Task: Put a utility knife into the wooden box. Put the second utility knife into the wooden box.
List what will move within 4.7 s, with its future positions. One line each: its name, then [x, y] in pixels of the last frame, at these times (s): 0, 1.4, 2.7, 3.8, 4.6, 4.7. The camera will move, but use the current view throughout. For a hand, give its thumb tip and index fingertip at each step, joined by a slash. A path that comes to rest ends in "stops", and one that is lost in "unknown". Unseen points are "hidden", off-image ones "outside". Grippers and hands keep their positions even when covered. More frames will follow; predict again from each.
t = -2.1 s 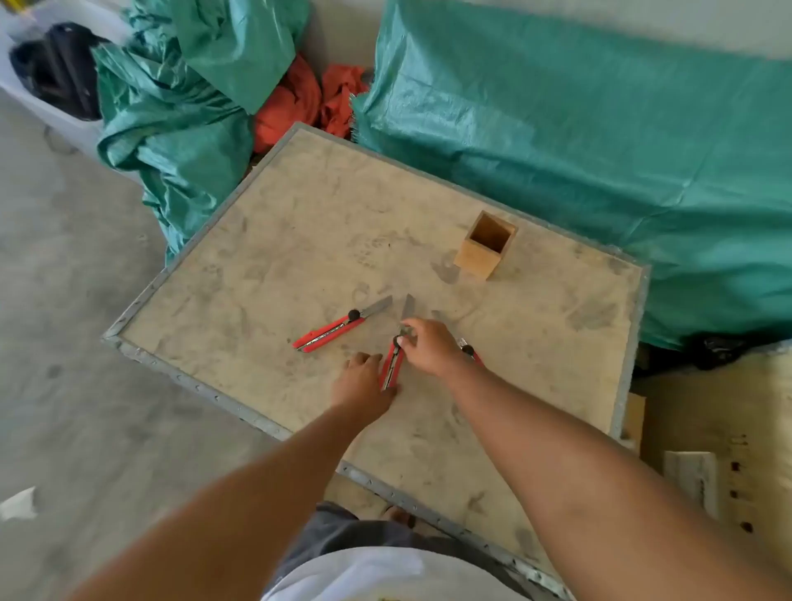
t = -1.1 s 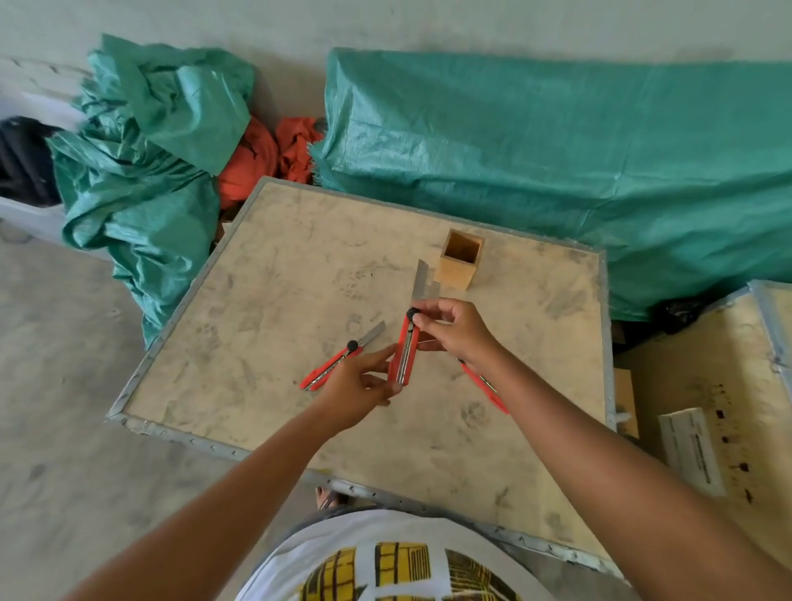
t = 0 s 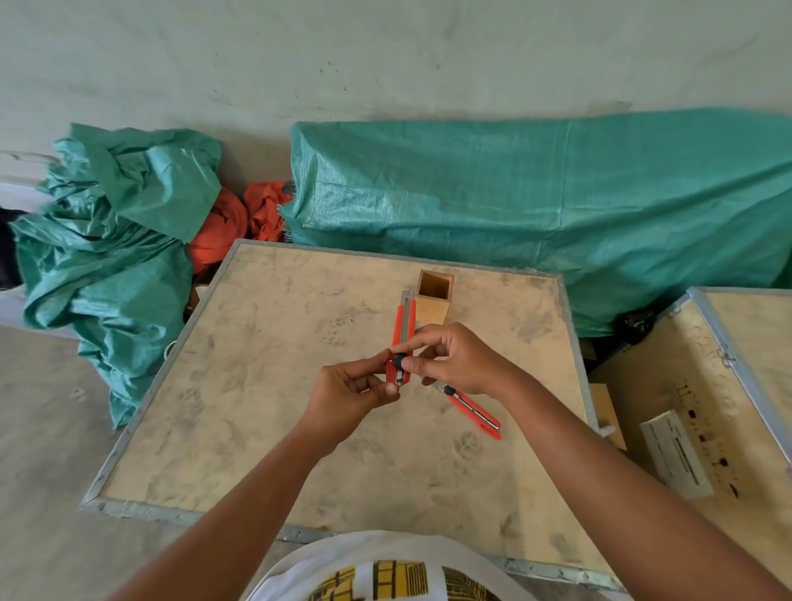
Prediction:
red utility knife: [402, 337] [454, 281] [444, 281] stops
red utility knife: hidden hidden hidden [324, 411] [411, 329] [424, 322]
left hand: [396, 390]/[393, 353] [443, 323]/[447, 294] [412, 304]/[403, 292] [312, 439]/[315, 425] [399, 372]/[395, 341] [417, 366]/[414, 336]
right hand: [403, 363]/[391, 346] [461, 290]/[456, 275] [445, 300]/[442, 290] [339, 395]/[340, 390] [419, 310]/[413, 299] [430, 317]/[422, 305]

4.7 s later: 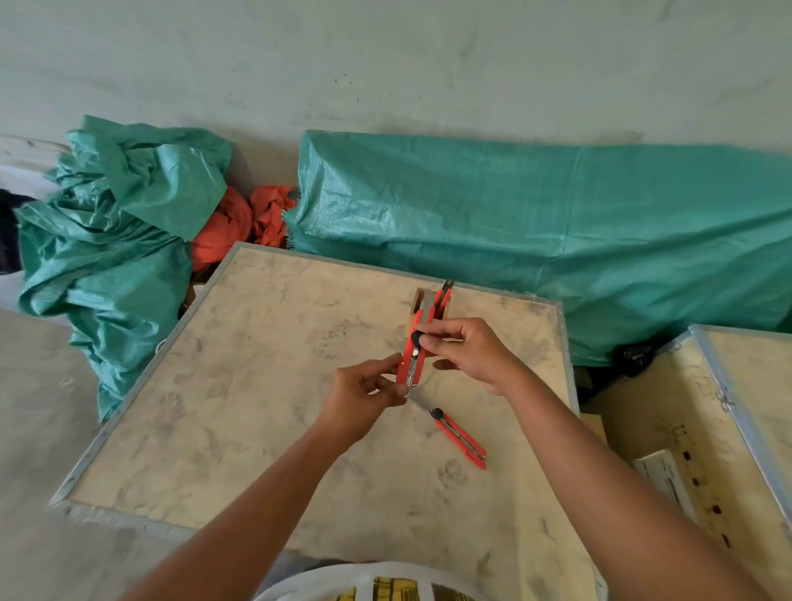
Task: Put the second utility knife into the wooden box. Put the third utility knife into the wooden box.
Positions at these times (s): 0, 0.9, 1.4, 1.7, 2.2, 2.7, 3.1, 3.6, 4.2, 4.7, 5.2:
red utility knife: [415, 347] [460, 333] [457, 329] [456, 328] [457, 318] [455, 271] [439, 288] [427, 298] stops
red utility knife: [453, 431] [453, 431] [453, 431] [453, 431] [453, 431] [453, 431] [453, 431] [453, 431] [453, 431] [448, 442] [447, 376]
left hand: [404, 392]/[403, 360] [463, 391]/[453, 353] [460, 384]/[453, 344] [456, 383]/[450, 346] [447, 365]/[451, 332] [440, 307]/[432, 286] [430, 317]/[419, 295] [430, 317]/[415, 295] [421, 397]/[417, 382] [423, 400]/[422, 384] [441, 404]/[437, 388]
right hand: [422, 342]/[414, 328] [463, 368]/[458, 350] [462, 358]/[454, 342] [452, 359]/[461, 348] [467, 326]/[460, 307] [460, 278]/[456, 262] [443, 298]/[435, 285] [448, 307]/[440, 296] [448, 405]/[442, 394] [441, 420]/[438, 414] [452, 357]/[450, 340]

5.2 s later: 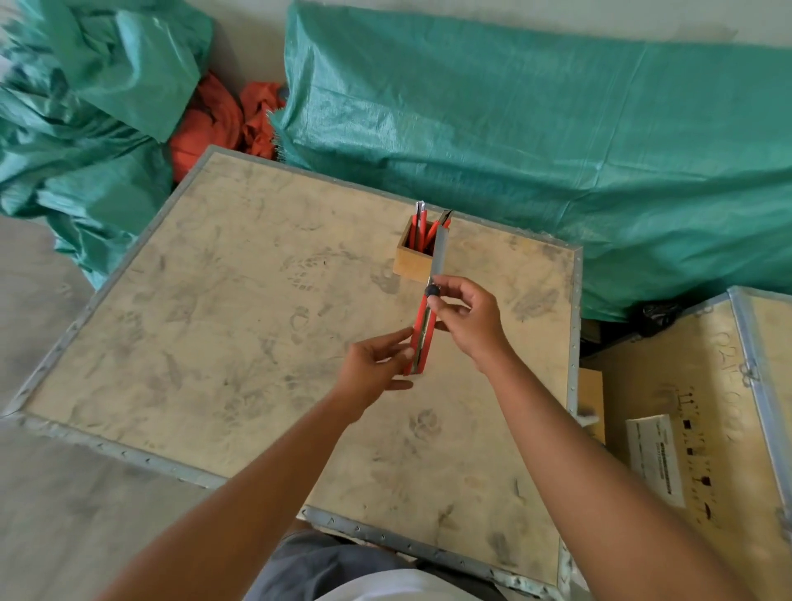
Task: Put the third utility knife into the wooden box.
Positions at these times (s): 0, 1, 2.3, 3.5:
red utility knife: [424, 322] [418, 307] [441, 267] [439, 225]
left hand: [411, 354]/[411, 335] [399, 351]/[406, 327] [413, 308]/[419, 286] [419, 251]/[414, 226]
right hand: [432, 301]/[432, 282] [418, 341]/[409, 320] [447, 277]/[445, 258] [438, 242]/[435, 227]

